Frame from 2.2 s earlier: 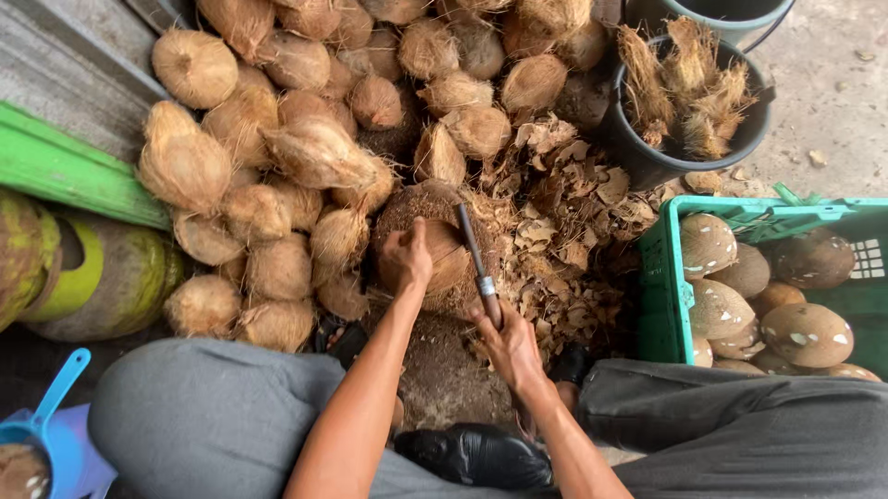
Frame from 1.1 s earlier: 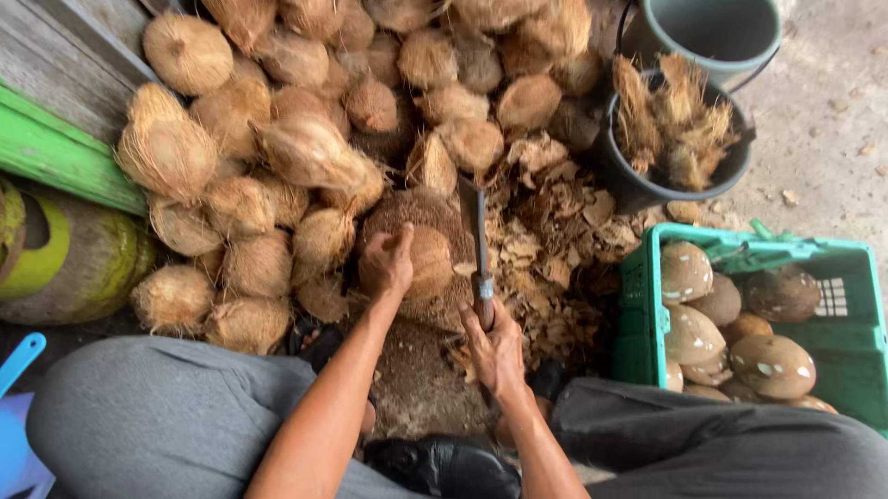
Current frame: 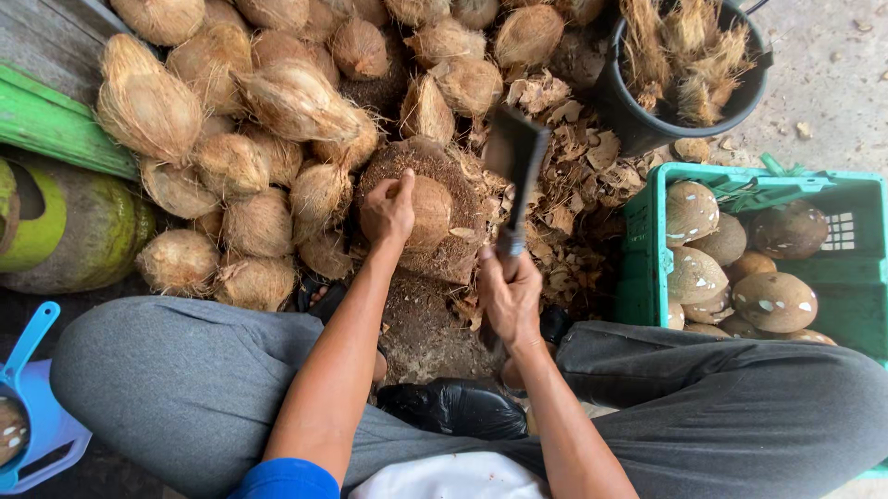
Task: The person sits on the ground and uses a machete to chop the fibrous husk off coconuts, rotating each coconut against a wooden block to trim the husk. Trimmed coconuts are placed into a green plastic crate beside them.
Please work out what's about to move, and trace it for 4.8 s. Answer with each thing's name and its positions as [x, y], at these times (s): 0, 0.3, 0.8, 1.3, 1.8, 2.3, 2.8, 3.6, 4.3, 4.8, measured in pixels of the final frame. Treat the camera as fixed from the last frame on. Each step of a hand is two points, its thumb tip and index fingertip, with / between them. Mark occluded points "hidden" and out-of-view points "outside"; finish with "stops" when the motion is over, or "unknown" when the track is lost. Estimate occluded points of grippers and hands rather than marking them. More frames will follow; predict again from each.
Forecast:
machete with wooden handle: [515, 226] [480, 237] [511, 231] [478, 237] [484, 236] [496, 225] [467, 237] [476, 243] [477, 242] [486, 229]
right hand: [484, 258]/[489, 275] [462, 266]/[469, 282] [475, 255]/[478, 273] [463, 254]/[462, 275] [466, 255]/[479, 282] [467, 256]/[473, 281] [450, 259]/[472, 283] [460, 265]/[465, 285] [458, 258]/[456, 272] [469, 253]/[478, 278]

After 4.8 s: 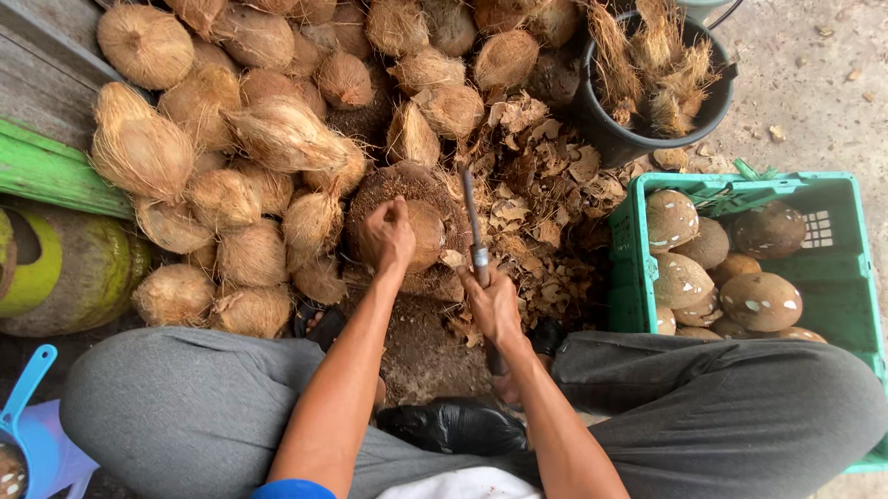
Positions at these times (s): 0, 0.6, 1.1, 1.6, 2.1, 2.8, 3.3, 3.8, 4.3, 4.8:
machete with wooden handle: [477, 245] [462, 259] [490, 232] [459, 256] [458, 254] [456, 258] [465, 253] [467, 248] [460, 256] [458, 257]
left hand: [399, 197]/[403, 217] [418, 202]/[397, 216] [404, 199]/[395, 204] [344, 167]/[290, 166] [330, 166]/[308, 177] [388, 199]/[389, 214] [387, 198]/[391, 215] [389, 193]/[377, 197] [336, 177]/[292, 176] [387, 200]/[386, 213]
right hand: [461, 270]/[472, 294] [452, 285]/[462, 291] [471, 260]/[476, 275] [448, 279]/[463, 297] [444, 276]/[462, 296] [442, 280]/[454, 303] [446, 276]/[459, 301] [453, 271]/[461, 287] [450, 279]/[460, 286] [446, 278]/[455, 297]

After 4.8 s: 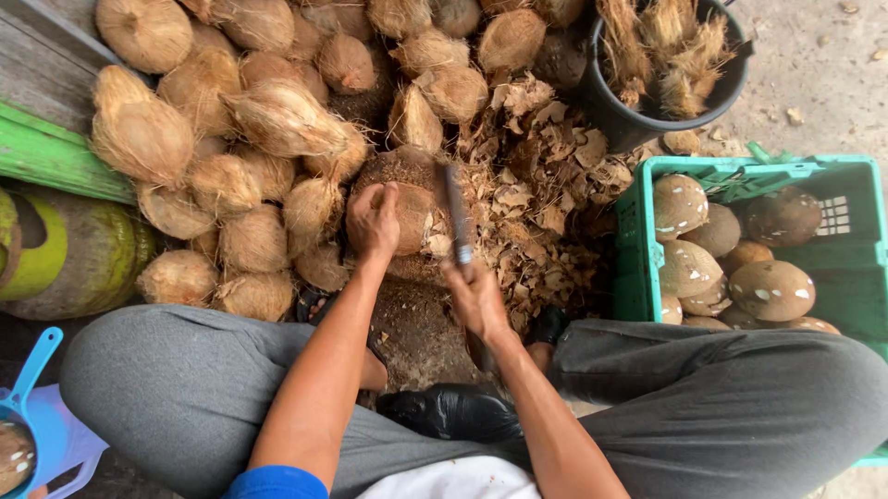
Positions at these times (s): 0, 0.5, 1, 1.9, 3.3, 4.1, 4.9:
machete with wooden handle: [461, 244] [458, 240] [457, 239] [479, 221] [470, 248] [467, 252] [462, 246]
right hand: [448, 265]/[458, 283] [442, 267]/[455, 291] [442, 261]/[451, 272] [459, 251]/[471, 275] [448, 263]/[459, 289] [442, 262]/[449, 285] [451, 275]/[451, 288]

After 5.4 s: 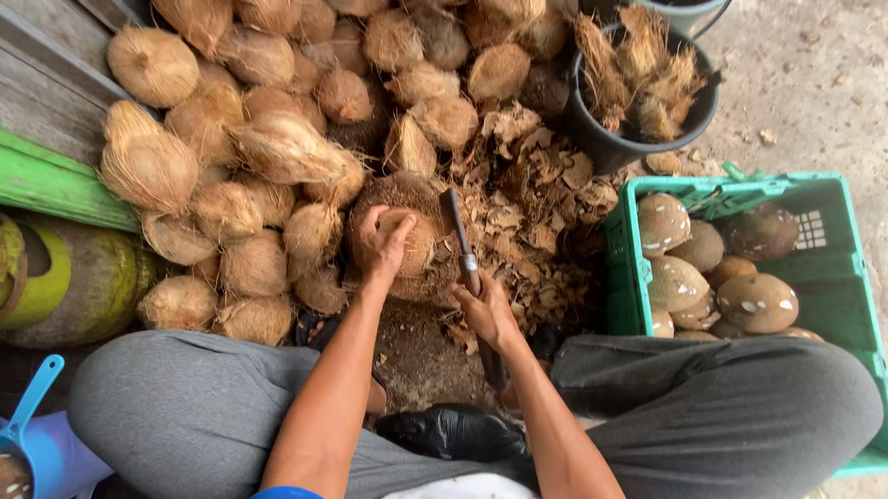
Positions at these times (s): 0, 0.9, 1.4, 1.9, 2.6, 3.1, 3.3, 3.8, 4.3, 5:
machete with wooden handle: [468, 255] [462, 260] [461, 255] [478, 246] [466, 268] [458, 271] [456, 268] [480, 250] [458, 273] [446, 270]
left hand: [412, 214]/[391, 212] [390, 202]/[391, 221] [388, 206]/[389, 223] [408, 215]/[379, 220] [393, 210]/[383, 225] [395, 206]/[380, 223] [415, 214]/[361, 219] [397, 208]/[394, 226] [391, 208]/[392, 224] [388, 211]/[385, 227]
right hand: [452, 284]/[458, 287] [440, 282]/[451, 305] [445, 275]/[459, 296] [458, 270]/[471, 291] [447, 283]/[447, 304] [443, 292]/[443, 305] [443, 293]/[445, 304] [453, 275]/[459, 298] [439, 288]/[440, 305] [445, 298]/[442, 305]

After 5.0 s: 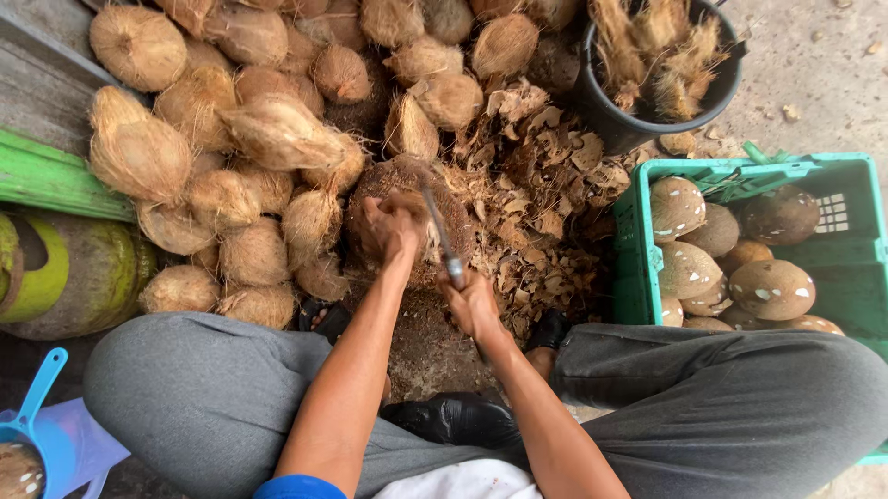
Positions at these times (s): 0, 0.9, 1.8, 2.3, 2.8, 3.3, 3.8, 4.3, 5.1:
machete with wooden handle: [450, 255] [457, 252] [470, 246] [459, 249] [453, 255] [470, 243] [479, 231] [458, 249] [512, 230]
left hand: [390, 195]/[387, 211] [397, 186]/[399, 205] [403, 192]/[399, 201] [399, 197]/[384, 208] [388, 191]/[380, 206] [391, 190]/[382, 205] [394, 192]/[381, 207] [401, 199]/[384, 192] [405, 193]/[401, 202]
right hand: [449, 283]/[445, 291] [443, 271]/[457, 292] [452, 268]/[470, 291] [448, 276]/[457, 292] [436, 273]/[450, 295] [445, 264]/[458, 291] [453, 255]/[464, 280] [439, 276]/[451, 292] [473, 258]/[480, 283]

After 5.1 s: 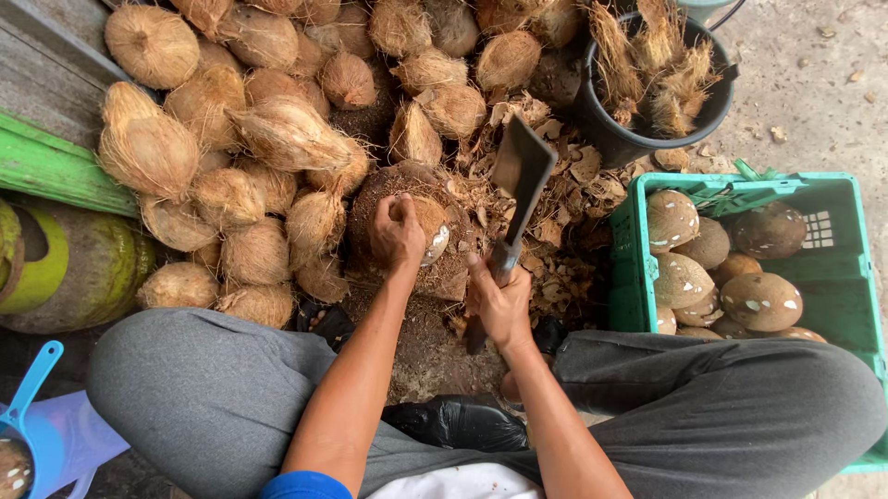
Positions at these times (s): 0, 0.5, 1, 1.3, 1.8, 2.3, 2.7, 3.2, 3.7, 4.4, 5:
machete with wooden handle: [512, 237] [465, 258] [487, 251] [466, 260] [476, 257] [481, 253] [497, 239] [455, 258] [467, 250] [460, 254] [473, 256]
left hand: [407, 198]/[402, 208] [407, 199]/[400, 206] [406, 203]/[404, 209] [404, 205]/[399, 208] [405, 203]/[396, 208] [395, 201]/[391, 208] [397, 191]/[396, 199] [398, 186]/[400, 201] [396, 190]/[401, 207] [401, 199]/[382, 190] [399, 195]/[386, 198]
right hand: [473, 263]/[479, 288] [450, 281]/[453, 296] [463, 275]/[472, 294] [452, 289]/[462, 310] [450, 280]/[459, 296] [460, 277]/[472, 287] [468, 256]/[475, 281] [439, 279]/[443, 298] [445, 272]/[461, 297] [443, 279]/[459, 295] [450, 276]/[464, 301]

